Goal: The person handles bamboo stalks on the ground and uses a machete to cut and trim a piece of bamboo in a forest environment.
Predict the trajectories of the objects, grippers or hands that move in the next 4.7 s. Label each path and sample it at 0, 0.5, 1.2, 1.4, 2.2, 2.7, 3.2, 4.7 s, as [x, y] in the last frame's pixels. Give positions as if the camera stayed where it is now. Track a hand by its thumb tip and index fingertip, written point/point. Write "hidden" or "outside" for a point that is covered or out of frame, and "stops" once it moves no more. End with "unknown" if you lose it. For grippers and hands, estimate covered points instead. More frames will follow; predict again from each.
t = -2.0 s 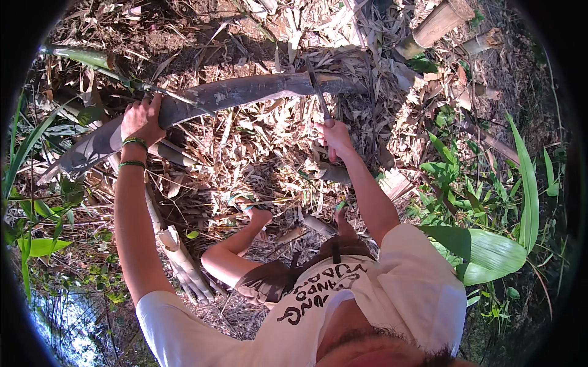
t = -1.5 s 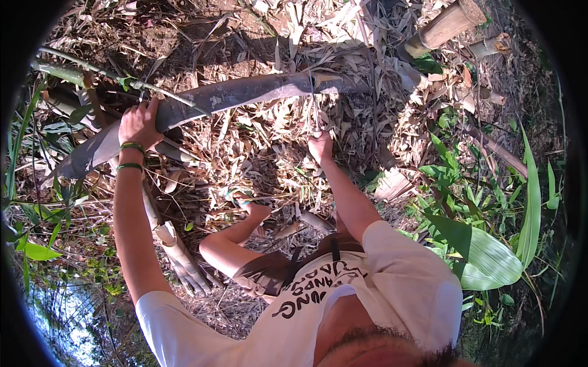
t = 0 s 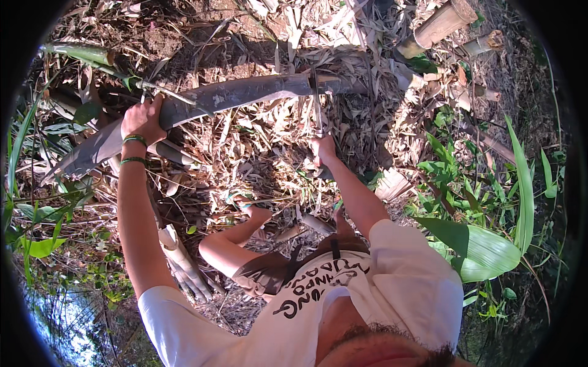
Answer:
machete with wooden handle: [317, 104] [458, 5] [422, 4] [377, 68] [310, 114] [463, 7] [307, 45] [348, 15]
long grey bamboo stalk: [202, 100] [190, 113] [186, 118] [189, 112] [188, 115] stops
left hand: [158, 130]/[160, 94] [148, 147]/[147, 115] [147, 152]/[146, 122] [149, 150]/[149, 116] stops
right hand: [313, 137]/[319, 135] [397, 7]/[402, 25] [370, 16]/[379, 28] [328, 98]/[331, 106] [309, 151]/[312, 152] [405, 3]/[409, 24] [310, 88]/[320, 93] [330, 52]/[343, 59]

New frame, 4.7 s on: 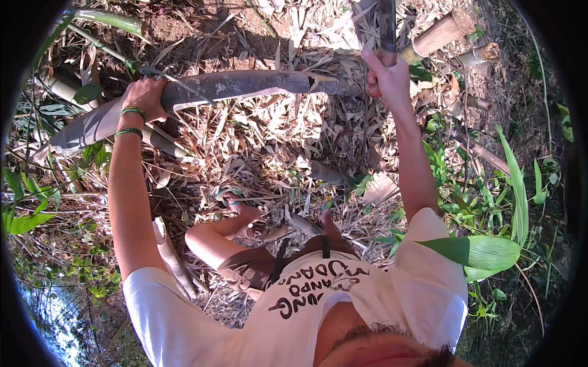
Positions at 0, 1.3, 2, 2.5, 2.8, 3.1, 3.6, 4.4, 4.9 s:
machete with wooden handle: [387, 23] [318, 94] [317, 99] [314, 95] [312, 94] [317, 91] [324, 86] [369, 7] [316, 85]
left hand: [158, 118]/[164, 83] [159, 115]/[165, 79] [161, 117]/[165, 84] [157, 120]/[160, 88] [157, 119]/[160, 86] [158, 120]/[157, 90] [157, 121]/[156, 88] [155, 122]/[151, 91] [155, 117]/[152, 85]
right hand: [363, 53]/[372, 62] [313, 124]/[317, 127] [312, 133]/[316, 137] [383, 50]/[381, 63] [309, 126]/[311, 132] [396, 29]/[398, 46] [318, 111]/[327, 119] [348, 50]/[356, 66] [316, 113]/[322, 121]

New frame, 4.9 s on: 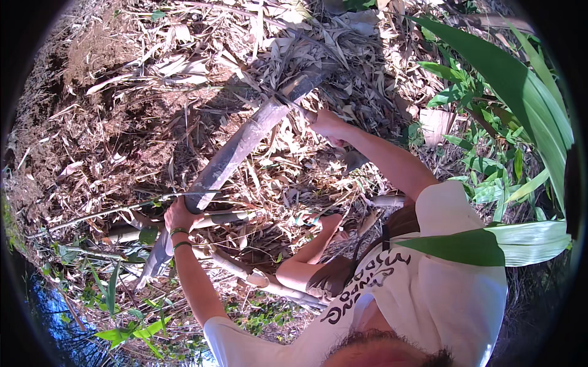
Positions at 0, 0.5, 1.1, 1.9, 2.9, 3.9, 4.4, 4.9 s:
machete with wooden handle: [287, 101] [283, 74] [350, 13] [294, 111] [292, 108] [297, 110] [300, 111] [298, 58]
right hand: [307, 122]/[319, 124] [308, 105]/[314, 106] [280, 50]/[291, 62] [317, 139]/[325, 137] [321, 138]/[331, 139] [231, 20]/[262, 34] [326, 144]/[333, 144] [317, 101]/[322, 105]

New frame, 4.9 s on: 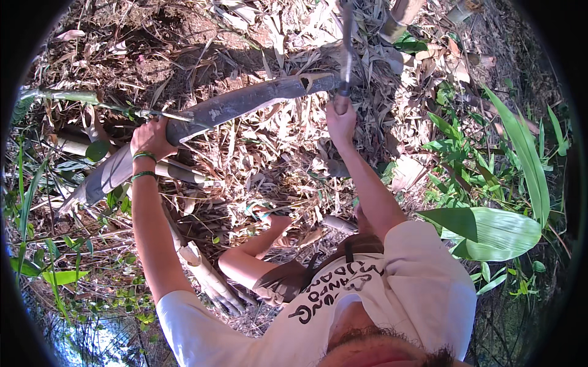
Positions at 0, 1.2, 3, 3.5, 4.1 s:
machete with wooden handle: [346, 55] [308, 45] [315, 91] [316, 68] [316, 31]
right hand: [342, 96]/[343, 102] [326, 83]/[339, 95] [306, 119]/[308, 123] [343, 15]/[351, 24] [327, 79]/[333, 88]

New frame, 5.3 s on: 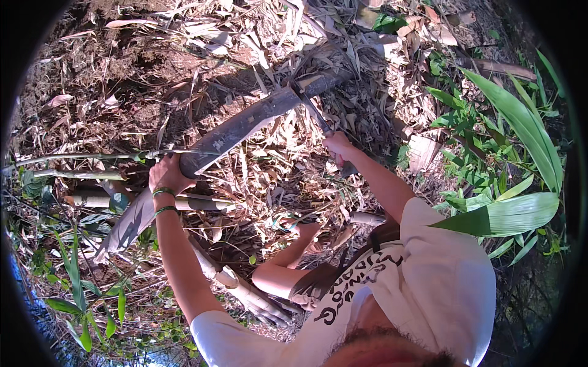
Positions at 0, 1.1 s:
right hand: [325, 143]/[330, 145] [306, 9]/[321, 16]

